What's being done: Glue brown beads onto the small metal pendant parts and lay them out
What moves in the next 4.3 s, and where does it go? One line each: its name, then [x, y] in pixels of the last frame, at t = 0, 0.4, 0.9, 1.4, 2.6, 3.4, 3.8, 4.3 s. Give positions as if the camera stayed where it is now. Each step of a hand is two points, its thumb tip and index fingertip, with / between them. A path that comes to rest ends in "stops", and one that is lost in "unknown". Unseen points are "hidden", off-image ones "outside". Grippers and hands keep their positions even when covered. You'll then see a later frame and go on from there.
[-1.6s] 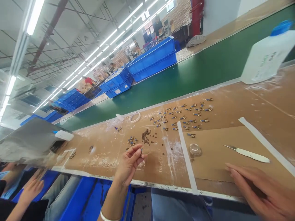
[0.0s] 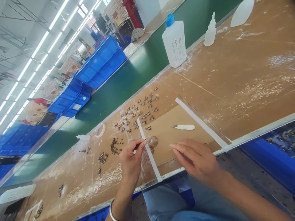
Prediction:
small metal pendant part: [147, 140] [128, 151] [131, 159] [132, 157] [150, 187] [133, 143] [158, 103] [163, 105]
left hand: [145, 142]/[146, 142] [125, 156]/[125, 155] [129, 160]/[129, 161] [130, 158]/[129, 159] [146, 195]/[144, 192] [128, 147]/[129, 148] [158, 102]/[157, 105] [127, 138]/[128, 141]
right hand: [176, 149]/[170, 146] [178, 150]/[172, 148] [175, 152]/[168, 148] [176, 150]/[170, 148] [154, 192]/[148, 189] [173, 157]/[166, 153] [175, 141]/[168, 140] [175, 147]/[170, 143]

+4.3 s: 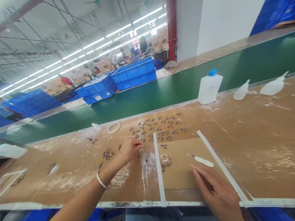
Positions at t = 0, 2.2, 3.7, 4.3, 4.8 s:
small metal pendant part: [100, 165] [127, 166] [162, 153] [134, 170] [136, 169]
left hand: [144, 145]/[143, 148] [125, 168]/[127, 164] [163, 156]/[161, 157] [133, 171]/[131, 170] [135, 171]/[134, 171]
right hand: [197, 173]/[192, 167] [191, 176]/[190, 169] [201, 170]/[196, 166] [198, 172]/[195, 167] [198, 172]/[195, 167]

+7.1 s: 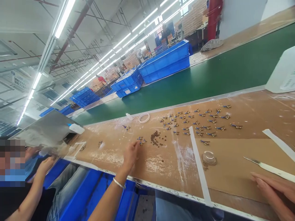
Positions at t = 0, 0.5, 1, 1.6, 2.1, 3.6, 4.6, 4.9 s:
small metal pendant part: hidden hidden hidden hidden [140, 139] [203, 148] [169, 150] [151, 161]
left hand: [141, 144]/[143, 144] [139, 137]/[138, 138] [141, 136]/[141, 137] [144, 137]/[140, 138] [142, 136]/[139, 140] [204, 149]/[201, 149] [170, 153]/[167, 152] [151, 160]/[149, 161]

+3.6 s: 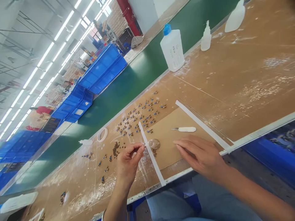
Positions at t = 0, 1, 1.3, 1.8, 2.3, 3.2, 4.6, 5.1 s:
small metal pendant part: [146, 145] [124, 164] [117, 185] [125, 174] [126, 172] [128, 171] [130, 166] [138, 143]
left hand: [144, 147]/[144, 148] [123, 168]/[124, 168] [115, 185]/[115, 186] [123, 176]/[126, 177] [123, 175]/[127, 176] [123, 174]/[129, 175] [129, 168]/[130, 170] [128, 147]/[130, 145]
right hand: [180, 146]/[174, 144] [182, 146]/[175, 144] [180, 150]/[176, 146] [181, 154]/[178, 145] unknown

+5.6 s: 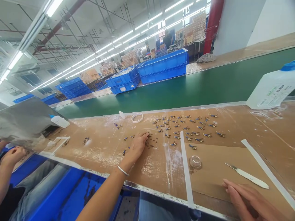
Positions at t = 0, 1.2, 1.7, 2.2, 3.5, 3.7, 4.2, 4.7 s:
small bunch of brown beads: [149, 136] [155, 163] stops
left hand: [146, 137]/[151, 135] [148, 162]/[153, 160] [153, 164]/[155, 164] [147, 166]/[150, 165] [147, 163]/[149, 164] [148, 164]/[151, 164] [150, 161]/[151, 163] [149, 160]/[150, 164]
right hand: [230, 195]/[223, 182] [227, 189]/[223, 183] stops

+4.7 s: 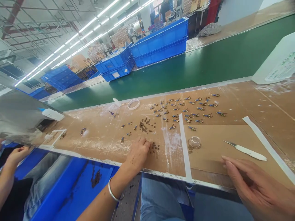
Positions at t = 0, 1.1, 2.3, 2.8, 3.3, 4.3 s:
small metal pendant part: [123, 140] [123, 140] hidden [123, 140] [125, 135] [192, 134]
left hand: [148, 144]/[148, 148] [146, 142]/[148, 142] [132, 143]/[135, 143] [122, 140]/[122, 139] [126, 139]/[128, 136] [190, 136]/[188, 134]

